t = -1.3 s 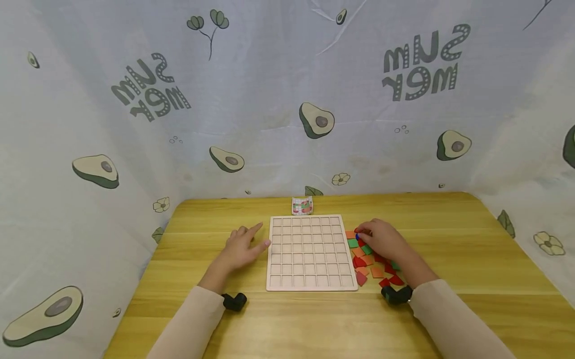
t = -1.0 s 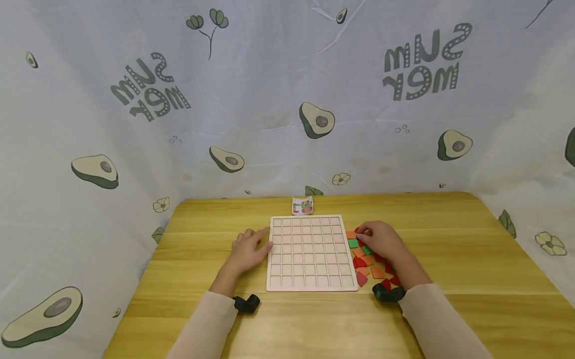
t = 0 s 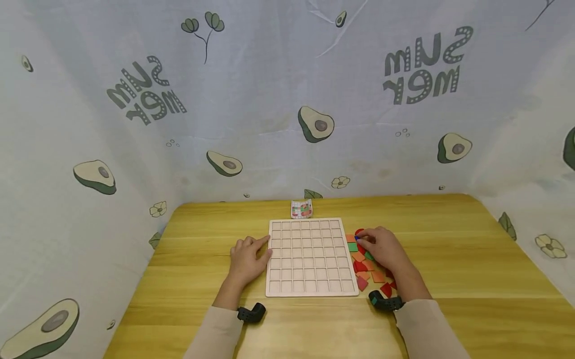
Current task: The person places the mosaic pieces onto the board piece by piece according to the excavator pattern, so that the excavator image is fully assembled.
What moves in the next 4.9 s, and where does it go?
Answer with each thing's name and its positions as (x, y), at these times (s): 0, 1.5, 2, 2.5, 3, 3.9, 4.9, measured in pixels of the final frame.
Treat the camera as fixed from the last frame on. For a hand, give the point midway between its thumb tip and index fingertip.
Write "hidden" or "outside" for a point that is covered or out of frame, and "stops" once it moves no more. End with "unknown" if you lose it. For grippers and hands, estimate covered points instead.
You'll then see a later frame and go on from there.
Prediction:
small blue mosaic piece: (358, 237) (339, 241) stops
orange square mosaic piece: (350, 238) hidden hidden hidden (355, 236) (358, 237) (340, 253)
right hand: (368, 242) (349, 245) (350, 243) (358, 236) (368, 237) (372, 241) (352, 256)

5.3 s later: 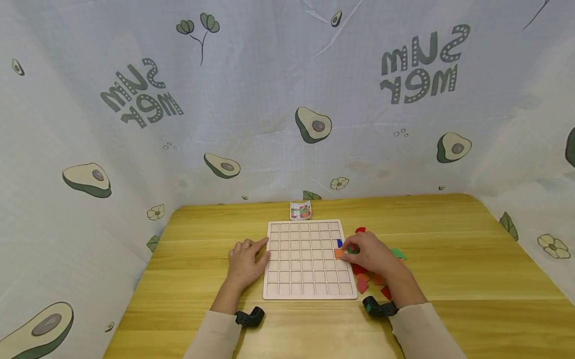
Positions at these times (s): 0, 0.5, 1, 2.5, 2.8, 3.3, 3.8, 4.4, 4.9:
red quarter-circle mosaic piece: (360, 229) (360, 229) (360, 229) (361, 239) (357, 241) (343, 259) (340, 265) stops
right hand: (353, 258) (353, 259) (352, 259) (372, 243) (367, 248) (355, 266) (356, 269) (365, 263) (370, 272)

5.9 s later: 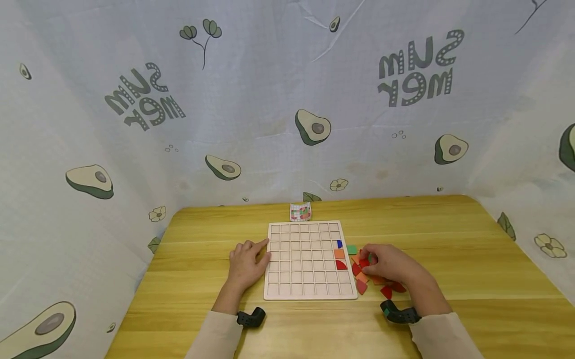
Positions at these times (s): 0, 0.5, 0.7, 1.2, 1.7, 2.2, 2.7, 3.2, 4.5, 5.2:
red quarter-circle mosaic piece: (364, 263) (348, 274) (344, 276) stops
orange square mosaic piece: (356, 258) (356, 258) (356, 258) (356, 258) (356, 258) (356, 258) (356, 258) (356, 258) (340, 267) (332, 276)
right hand: (374, 269) (357, 280) (356, 279) (360, 277) (360, 278) (360, 278) (370, 268) (371, 263) (353, 272) (344, 281)

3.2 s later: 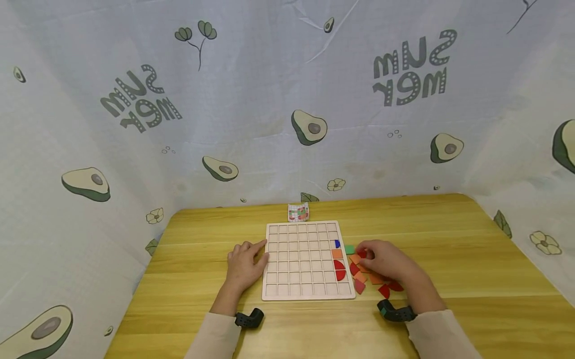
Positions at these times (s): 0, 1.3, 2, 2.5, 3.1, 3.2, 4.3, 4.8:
orange square mosaic piece: (356, 258) (338, 266) (329, 276) stops
orange square mosaic piece: (366, 246) (366, 246) (366, 246) (366, 246) (367, 247) (367, 247) (336, 258) (329, 263)
right hand: (368, 263) (350, 272) (341, 281) (372, 256) (381, 252) (381, 252) (346, 262) (340, 268)

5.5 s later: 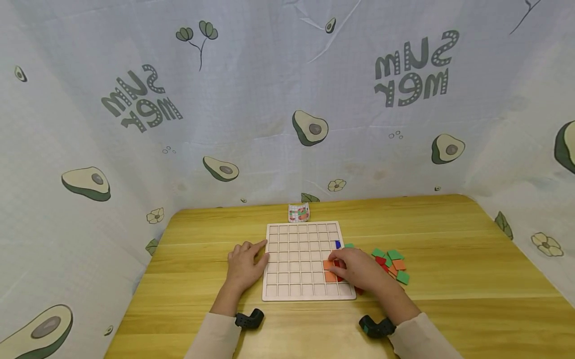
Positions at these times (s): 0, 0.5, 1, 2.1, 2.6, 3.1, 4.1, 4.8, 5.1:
green square mosaic piece: (379, 253) (379, 253) (379, 253) (379, 253) (378, 252) (369, 247) (328, 257) stops
right hand: (340, 269) (340, 269) (348, 262) (394, 251) (390, 257) (380, 254) (343, 264) (359, 255) (365, 255)

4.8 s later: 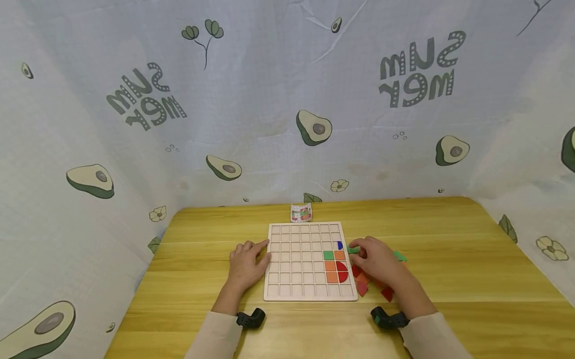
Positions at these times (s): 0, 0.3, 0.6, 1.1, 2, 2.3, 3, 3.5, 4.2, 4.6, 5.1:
green square mosaic piece: (353, 249) (352, 250) (353, 251) (349, 246) (330, 243) stops
red quarter-circle mosaic piece: (363, 255) (363, 255) (363, 255) (363, 255) (363, 255) (363, 255) (363, 255) (363, 254) (362, 246) (347, 242) (327, 241)
right hand: (361, 256) (368, 256) (364, 255) (360, 252) (340, 246) (338, 247) (376, 244) (376, 256) (373, 251) (358, 249) (337, 246)

